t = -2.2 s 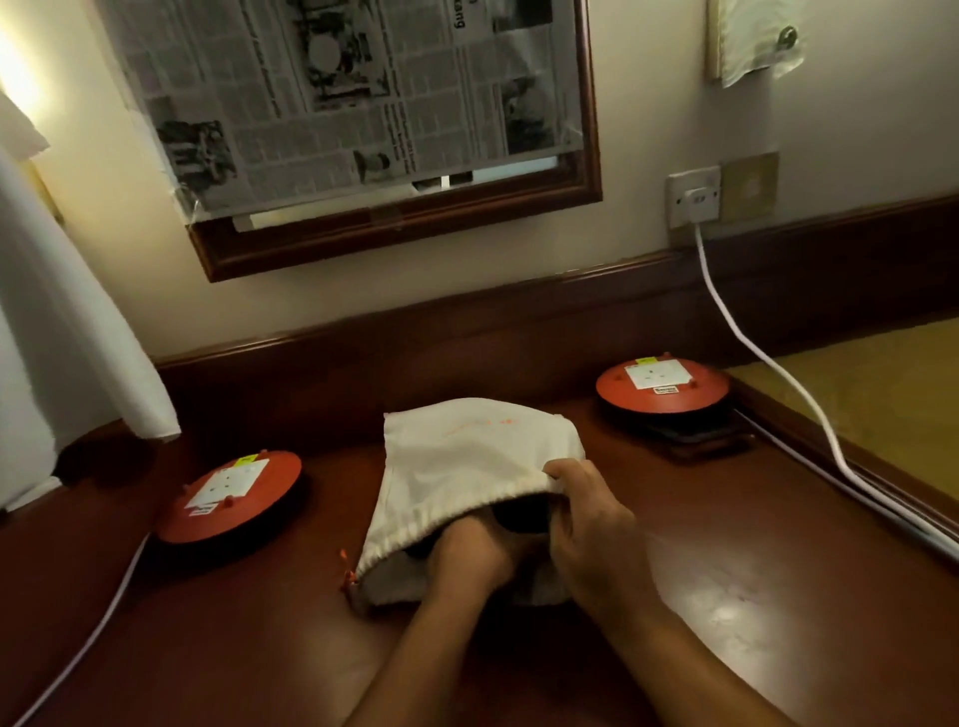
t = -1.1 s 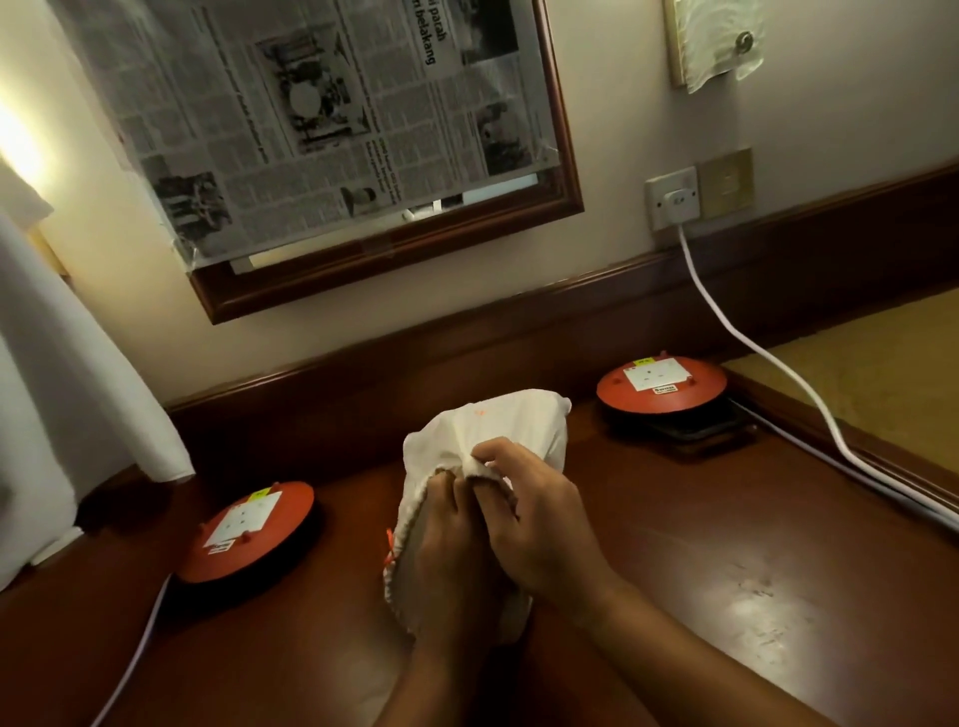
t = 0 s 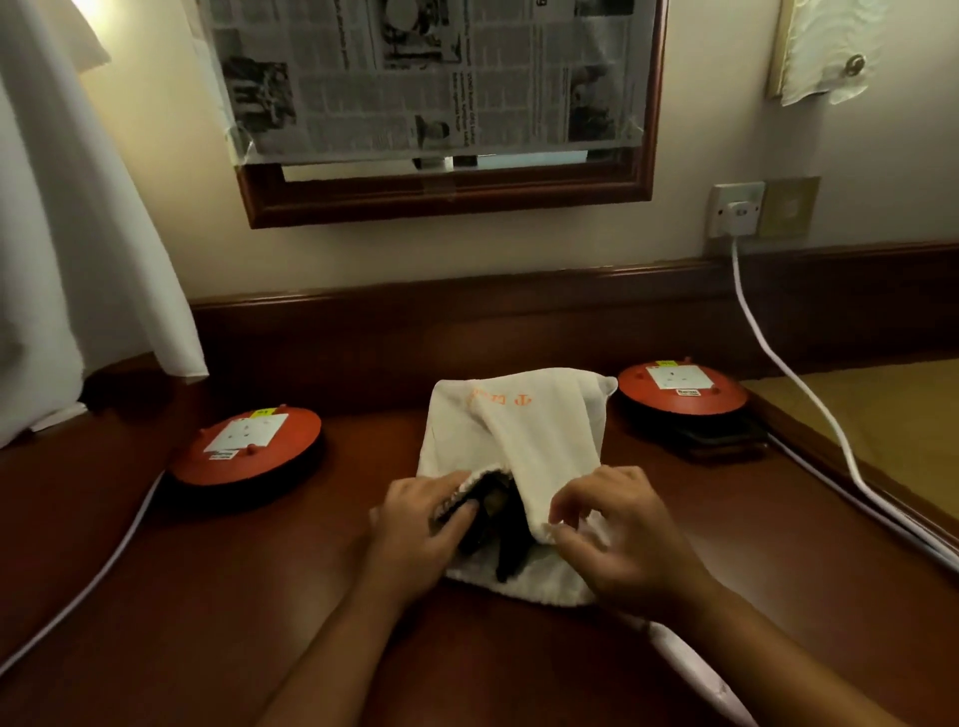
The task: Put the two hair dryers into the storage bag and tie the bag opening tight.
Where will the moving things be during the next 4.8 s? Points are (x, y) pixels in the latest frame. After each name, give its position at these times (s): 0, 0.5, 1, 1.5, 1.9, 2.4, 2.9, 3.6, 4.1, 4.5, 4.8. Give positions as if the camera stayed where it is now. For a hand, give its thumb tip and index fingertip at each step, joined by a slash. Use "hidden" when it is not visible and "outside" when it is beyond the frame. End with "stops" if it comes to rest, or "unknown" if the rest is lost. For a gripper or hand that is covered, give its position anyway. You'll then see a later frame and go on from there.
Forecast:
white cloth drawstring bag: (512, 462) (498, 459) (504, 462) (493, 454) (504, 446) (517, 437) (538, 410) (558, 401) (557, 400) (555, 428) (554, 438)
black hair dryer: (494, 517) (445, 531) (445, 531) (445, 531) (445, 531) (617, 459) (577, 439) (566, 431) (541, 417) (564, 483) (523, 501)
left hand: (472, 508)/(472, 472) (494, 545)/(482, 501) (479, 532)/(484, 515) (482, 540)/(480, 532) (540, 548)/(542, 525) (573, 520)/(571, 508) (592, 482)/(534, 432) (562, 441)/(567, 408) (597, 457)/(580, 420) (599, 488)/(577, 455) (562, 520)/(515, 477)
right hand: (557, 520)/(559, 522) (485, 558)/(498, 445) (482, 571)/(491, 524) (549, 525)/(559, 520) (608, 515)/(612, 453) (588, 401)/(592, 414) (608, 357)/(609, 368) (612, 369)/(613, 370) (598, 390)/(592, 400) (624, 469)/(632, 468) (643, 512)/(635, 499)

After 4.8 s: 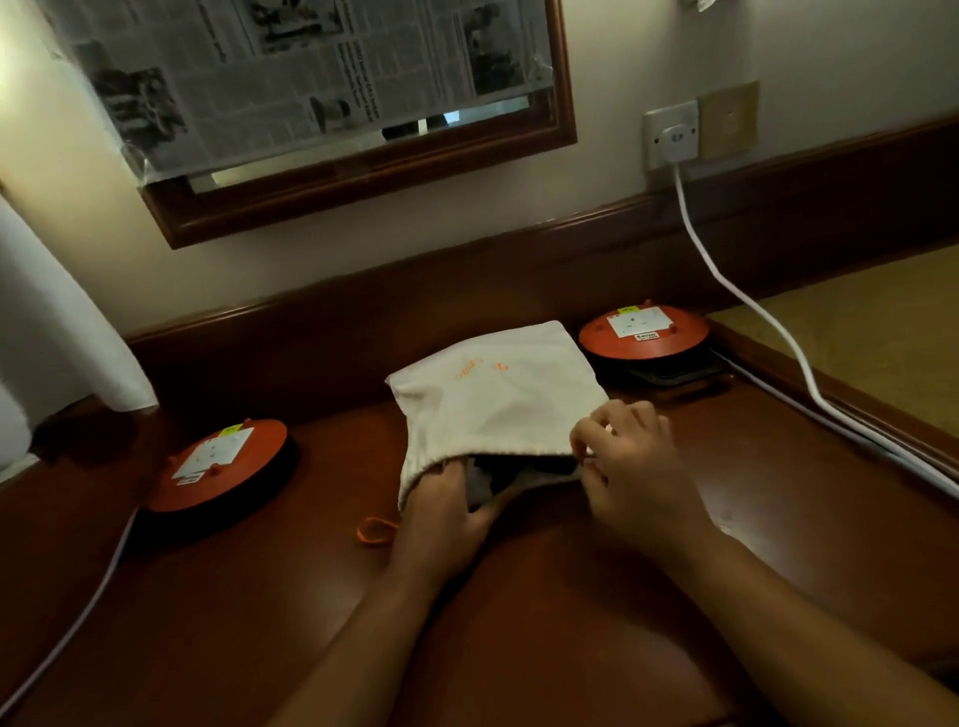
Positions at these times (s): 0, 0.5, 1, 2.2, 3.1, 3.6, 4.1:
white cloth drawstring bag: (499, 408) (486, 411) (458, 429) (482, 442) (470, 435) (475, 441) (485, 447)
left hand: (517, 488)/(471, 452) (481, 502)/(486, 497) (439, 551)/(445, 548) (454, 507)/(448, 490) (468, 511)/(437, 451) (457, 513)/(423, 470) (367, 534)/(369, 538)
right hand: (594, 467)/(583, 455) (515, 486)/(519, 478) (459, 501)/(482, 500) (550, 561)/(530, 564) (480, 480)/(478, 477) (520, 523)/(512, 513) (618, 503)/(624, 510)

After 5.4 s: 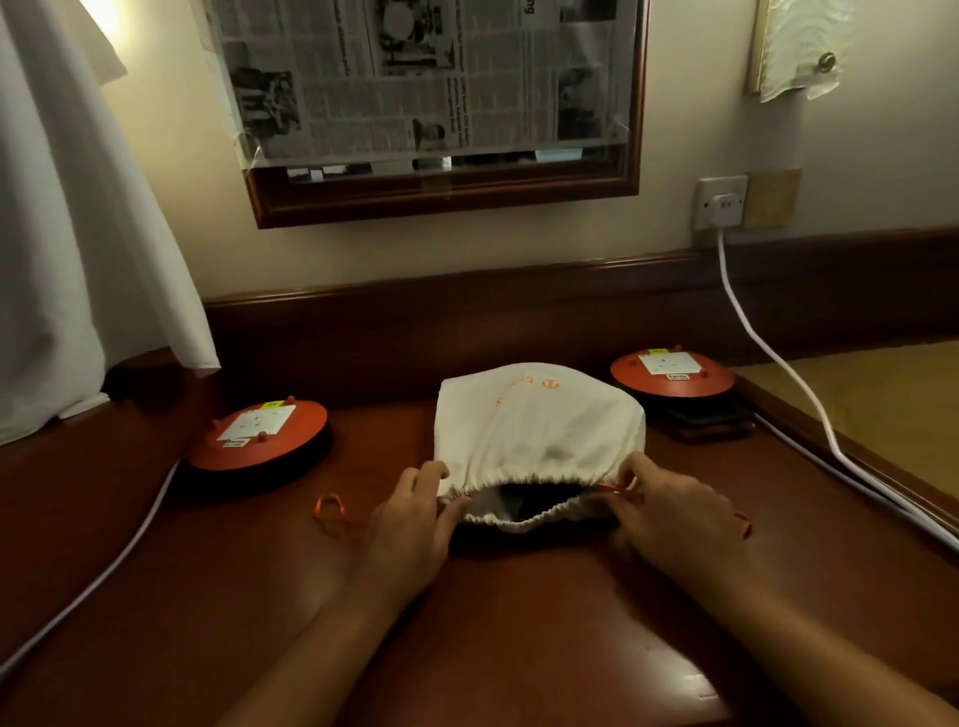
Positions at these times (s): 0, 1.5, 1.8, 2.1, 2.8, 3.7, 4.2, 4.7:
white cloth drawstring bag: (536, 439) (539, 442) (536, 443) (541, 428) (550, 438) (494, 427) (482, 413) (482, 409)
left hand: (467, 499)/(453, 484) (510, 505)/(499, 514) (504, 503)/(493, 503) (502, 471)/(476, 478) (489, 492)/(471, 506) (505, 452)/(453, 403) (495, 433)/(443, 392) (484, 473)/(466, 467)
right hand: (599, 495)/(624, 490) (575, 478)/(572, 474) (567, 530)/(565, 498) (585, 467)/(606, 474) (623, 474)/(629, 479) (528, 448)/(549, 416) (524, 437)/(534, 418) (519, 470)/(530, 467)

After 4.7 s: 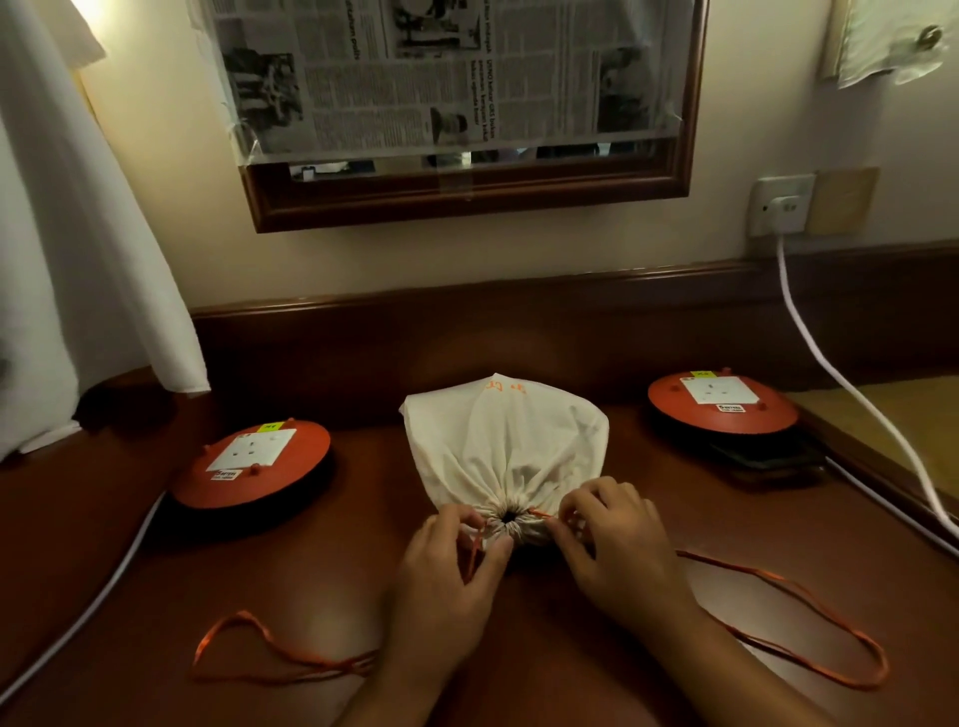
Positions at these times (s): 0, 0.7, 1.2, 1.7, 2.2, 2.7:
left hand: (510, 536)/(488, 526) (483, 517)/(466, 522) (436, 524)/(431, 526) (464, 533)/(448, 538) (471, 597)/(459, 524) (519, 641)/(492, 574)
right hand: (549, 528)/(562, 523) (545, 489)/(569, 493) (553, 502)/(582, 501) (563, 504)/(596, 520) (548, 570)/(553, 560) (556, 641)/(559, 570)

